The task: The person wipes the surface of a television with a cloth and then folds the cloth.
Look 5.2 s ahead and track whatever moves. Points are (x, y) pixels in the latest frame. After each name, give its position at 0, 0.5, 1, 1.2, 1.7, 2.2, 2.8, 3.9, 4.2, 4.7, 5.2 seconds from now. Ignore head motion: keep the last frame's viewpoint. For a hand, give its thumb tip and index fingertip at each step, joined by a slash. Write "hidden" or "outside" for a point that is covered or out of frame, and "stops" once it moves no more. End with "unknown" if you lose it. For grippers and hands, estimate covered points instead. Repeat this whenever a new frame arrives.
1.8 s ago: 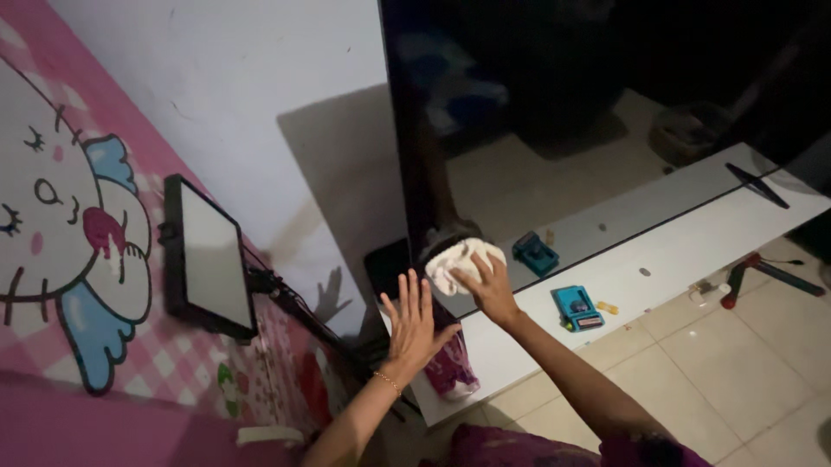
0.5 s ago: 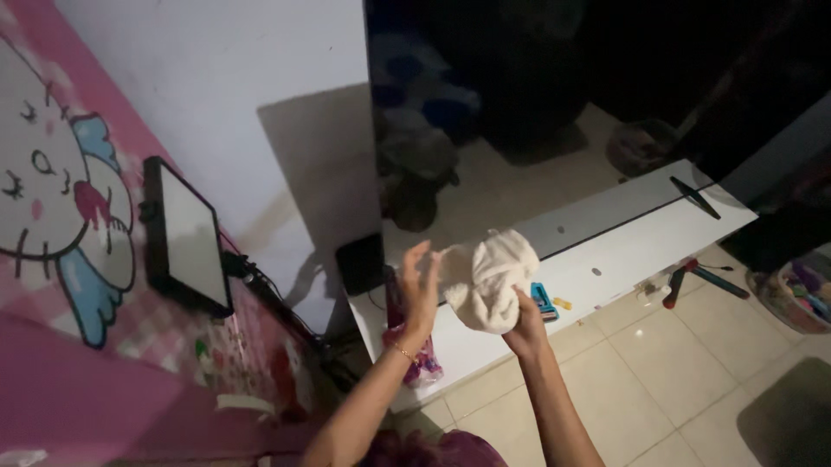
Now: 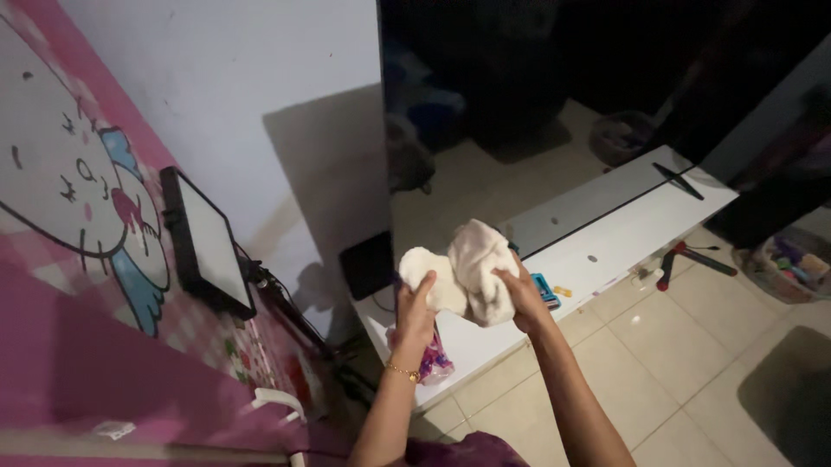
white cloth: (465, 275) (423, 252) (352, 170) (378, 182) (390, 218) (381, 211) (382, 99) (391, 239) (385, 262) (385, 247) (385, 278)
left hand: (432, 277)/(433, 271) (438, 271)/(432, 252) (373, 184)/(336, 173) (400, 202)/(364, 180) (407, 229)/(371, 215) (406, 229)/(365, 213) (403, 134)/(365, 79) (407, 255)/(378, 229) (401, 274)/(376, 249) (399, 263)/(372, 236) (398, 286)/(374, 260)
right hand: (496, 271)/(491, 255) (438, 307)/(450, 257) (440, 290)/(452, 245) (435, 286)/(442, 238) (433, 284)/(437, 238) (427, 284)/(432, 236) (430, 252)/(430, 204) (440, 304)/(442, 267) stops

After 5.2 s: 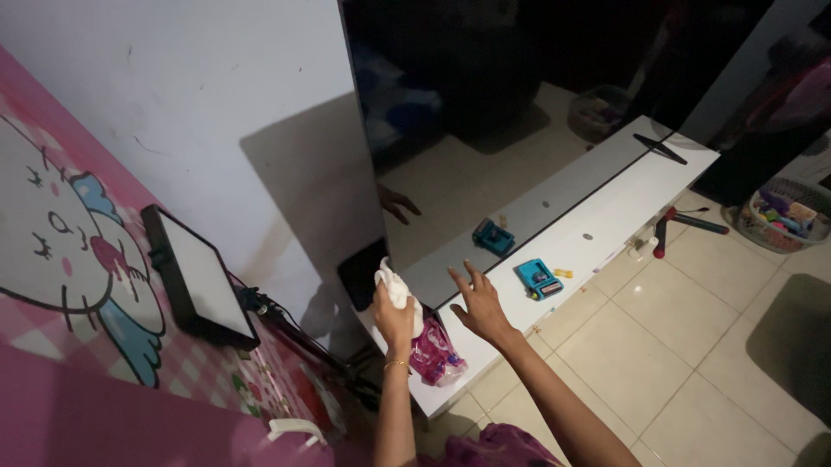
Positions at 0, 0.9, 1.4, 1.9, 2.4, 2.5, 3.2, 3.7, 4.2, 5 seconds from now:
white cloth: (397, 291) (395, 278) (396, 278) (369, 157) (369, 179) (376, 204) (383, 251) (392, 279) (391, 283) (397, 288)
left hand: (411, 296)/(383, 275) (410, 291)/(383, 270) (409, 291)/(384, 270) (387, 175)/(355, 138) (388, 199)/(359, 170) (393, 220)/(366, 190) (398, 262)/(367, 234) (406, 285)/(375, 268) (405, 287)/(370, 269) (407, 292)/(387, 275)
right hand: (453, 308)/(450, 268) (451, 306)/(447, 267) (452, 304)/(446, 267) (442, 249)/(429, 202) (436, 241)/(418, 195) (437, 245)/(421, 199) (446, 285)/(435, 241) (449, 293)/(436, 251) (449, 293)/(438, 253) (446, 304)/(433, 267)

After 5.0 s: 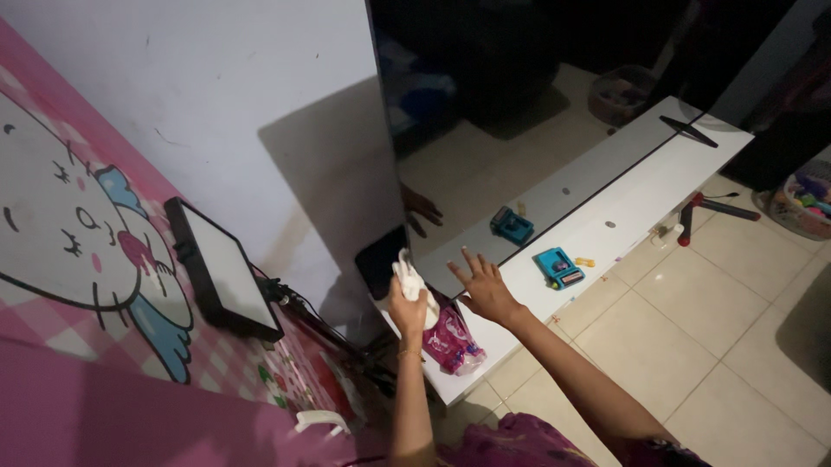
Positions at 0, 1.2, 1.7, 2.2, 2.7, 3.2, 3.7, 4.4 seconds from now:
white cloth: (413, 284) (404, 189) (423, 202) (433, 183) (444, 184) (445, 210) (451, 185) (429, 158)
left hand: (423, 288)/(403, 271) (438, 215)/(421, 193) (441, 219)/(453, 195) (460, 203)/(472, 181) (458, 200)/(460, 187) (435, 250)/(441, 209) (436, 215)/(445, 185) (420, 181)/(435, 165)
right hand: (463, 300)/(449, 262) (463, 294)/(452, 253) (474, 292)/(468, 253) (477, 292)/(472, 253) (464, 221)/(502, 172) (455, 239)/(457, 199) (447, 212)/(463, 177) (434, 196)/(450, 153)

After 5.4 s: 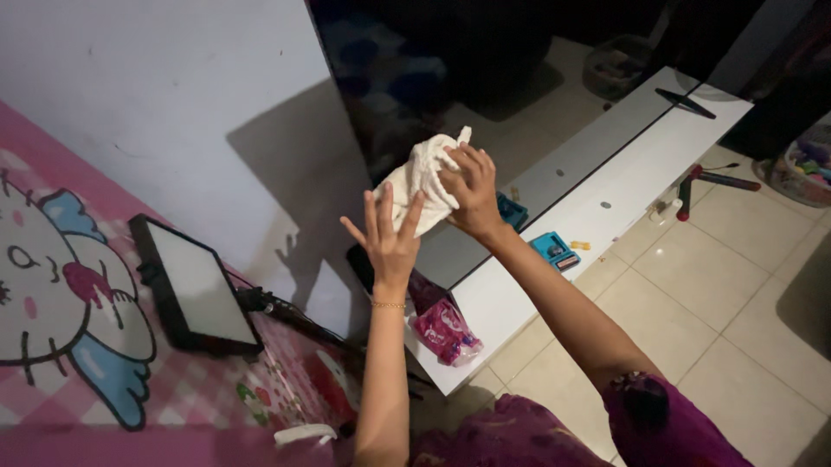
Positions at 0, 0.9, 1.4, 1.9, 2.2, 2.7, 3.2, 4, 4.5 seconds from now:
white cloth: (422, 182) (428, 219) (466, 199) (494, 162) (538, 148) (719, 148) (727, 170) (742, 219) (717, 204)
left hand: (405, 213)/(420, 194) (409, 244)/(424, 226) (446, 223)/(455, 205) (472, 191)/(485, 163) (516, 178)/(533, 148) (696, 162)/(699, 109) (723, 191)/(708, 157) (728, 207)/(758, 175) (705, 198)/(698, 193)
right hand: (434, 197)/(442, 173) (447, 239)/(439, 213) (484, 221)/(471, 196) (507, 185)/(504, 155) (550, 174)/(549, 142) (708, 179)/(757, 147) (728, 203)/(772, 166) (747, 193)/(752, 182) (791, 175)/(792, 174)

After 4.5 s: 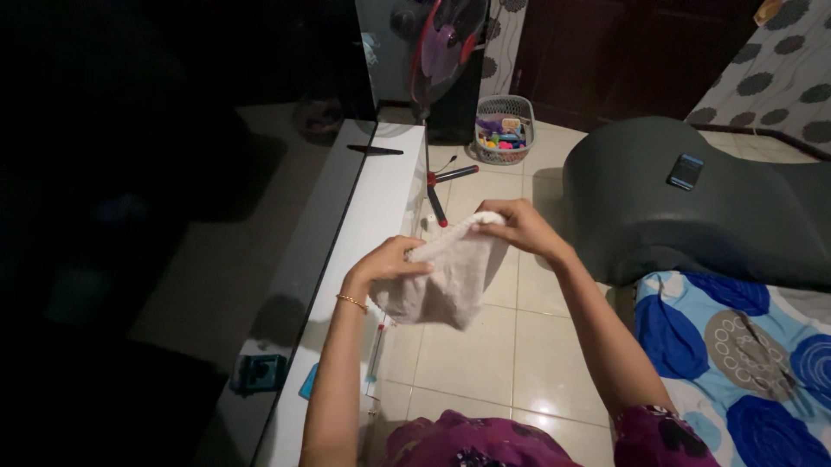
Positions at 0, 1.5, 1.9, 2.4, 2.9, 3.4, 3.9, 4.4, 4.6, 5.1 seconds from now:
white cloth: (441, 274) (421, 259) (416, 233) (391, 238) (389, 255) (400, 244) (398, 247) (413, 250) (409, 255) (409, 245)
left hand: (431, 271)/(427, 259) (403, 241)/(384, 213) (404, 249)/(389, 206) (381, 218)/(346, 180) (349, 249)/(314, 227) (384, 243)/(371, 212) (358, 236)/(351, 220) (395, 255)/(377, 226) (406, 256)/(377, 226) (386, 234)/(375, 216)
right hand: (475, 231)/(476, 226) (437, 231)/(431, 225) (433, 242)/(439, 205) (413, 308)/(400, 291) (443, 251)/(430, 230) (412, 237)/(418, 221) (410, 260)/(403, 230) (428, 242)/(410, 244) (417, 254)/(413, 241) (403, 259)/(411, 226)

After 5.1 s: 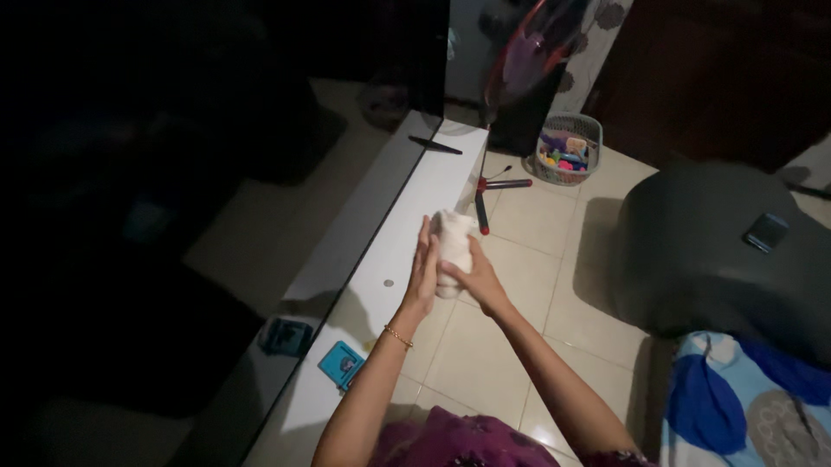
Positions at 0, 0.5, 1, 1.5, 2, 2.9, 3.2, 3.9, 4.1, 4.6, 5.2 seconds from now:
white cloth: (453, 250) (452, 253) (424, 222) (371, 77) (330, 50) (319, 37) outside (284, 36) outside outside (141, 148)
left hand: (434, 235)/(426, 215) (423, 246)/(432, 237) (398, 217)/(381, 197) (363, 168)/(330, 144) (336, 172)/(304, 153) (339, 156)/(297, 141) (333, 158)/(294, 141) (336, 162)/(299, 152) (311, 147)/(274, 126) (242, 179)/(193, 152) (179, 251)/(112, 245)
right hand: (444, 263)/(459, 232) (471, 254)/(446, 248) (433, 221)/(415, 221) (368, 105)/(384, 65) (342, 75)/(346, 64) (345, 57)/(339, 34) outside (301, 53)/(288, 32) outside outside (183, 171)/(152, 164)

